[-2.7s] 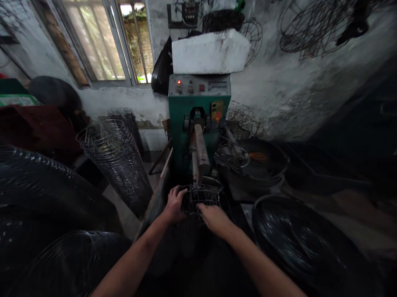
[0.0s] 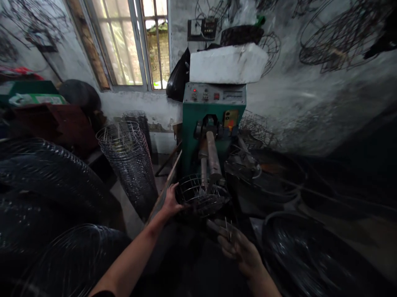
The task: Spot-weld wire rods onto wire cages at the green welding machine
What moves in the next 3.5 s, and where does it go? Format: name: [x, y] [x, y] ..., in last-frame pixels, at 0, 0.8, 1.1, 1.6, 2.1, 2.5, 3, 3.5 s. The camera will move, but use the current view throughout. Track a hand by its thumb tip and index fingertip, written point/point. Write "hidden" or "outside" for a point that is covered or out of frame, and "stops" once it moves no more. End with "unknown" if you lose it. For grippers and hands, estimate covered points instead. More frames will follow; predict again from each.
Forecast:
round wire cage: [202, 196] [208, 213] [208, 214] [211, 208] [211, 206] [209, 204] [208, 198] [207, 196]
short wire rods: [226, 229] hidden hidden hidden hidden [217, 210] [221, 220] [221, 224]
left hand: [188, 204]/[179, 183] [193, 225]/[193, 199] [194, 225]/[193, 198] [198, 219]/[197, 193] [203, 219]/[199, 193] [202, 210]/[197, 186] [202, 200]/[195, 179] [199, 201]/[192, 176]
right hand: [230, 227]/[215, 221] [208, 229]/[205, 224] [208, 227]/[202, 221] [210, 219]/[205, 213] [211, 217]/[206, 211] [218, 212]/[214, 209] [219, 222]/[217, 227] [220, 230]/[215, 227]

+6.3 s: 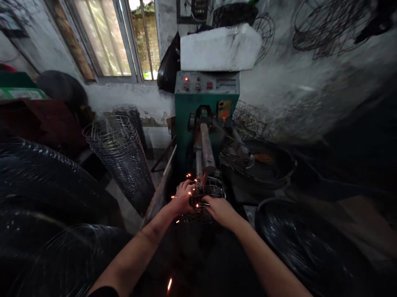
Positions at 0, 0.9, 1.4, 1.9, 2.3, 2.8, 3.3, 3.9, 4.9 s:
round wire cage: [207, 199] [204, 188] [204, 190] [200, 186] [196, 196] [204, 206] [207, 202] [205, 201] [203, 189]
left hand: [198, 211]/[196, 186] [196, 193]/[193, 172] [195, 195]/[190, 170] [190, 202]/[180, 175] [184, 207]/[180, 184] [190, 216]/[191, 193] [195, 216]/[194, 189] [199, 210]/[196, 185] [198, 192]/[193, 172]
right hand: [208, 207]/[202, 201] [211, 212]/[212, 212] [213, 218]/[218, 217] [213, 213]/[202, 206] [191, 216]/[188, 201] [206, 218]/[201, 215] [207, 212]/[203, 208] [208, 206]/[204, 202] [213, 214]/[207, 210]

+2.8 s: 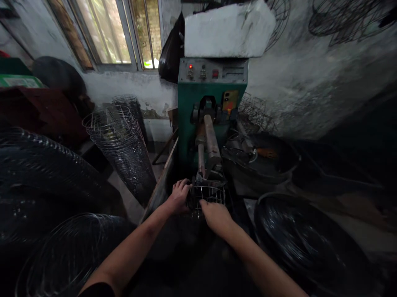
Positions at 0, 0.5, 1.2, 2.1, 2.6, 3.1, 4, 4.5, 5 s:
round wire cage: [206, 199] [209, 195] [207, 194] [205, 182] [201, 179] [202, 195] [209, 194] [209, 194] [206, 187]
left hand: [192, 208]/[193, 186] [196, 208]/[196, 182] [200, 202]/[198, 178] [199, 185]/[195, 165] [189, 190]/[180, 166] [189, 205]/[188, 184] [201, 207]/[196, 183] [204, 201]/[198, 179] [204, 194]/[197, 173]
right hand: [208, 210]/[202, 207] [208, 204]/[204, 201] [210, 199]/[206, 195] [215, 206]/[209, 203] [213, 215]/[212, 212] [197, 216]/[192, 202] [208, 203]/[204, 200] [211, 199]/[206, 194] [218, 204]/[212, 196]

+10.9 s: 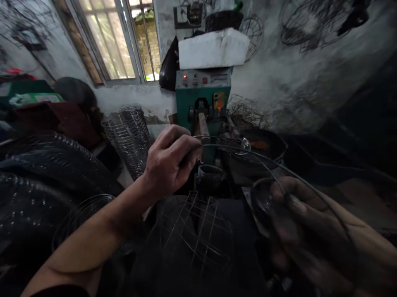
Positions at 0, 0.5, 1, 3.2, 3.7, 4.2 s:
wire ring: [276, 206] [205, 229] [194, 240] [191, 225] stops
wire grid panel: [195, 231] [195, 231] [195, 231] [192, 223] stops
left hand: [198, 144]/[201, 145] [167, 184]/[167, 184] [169, 203]/[167, 205] unknown

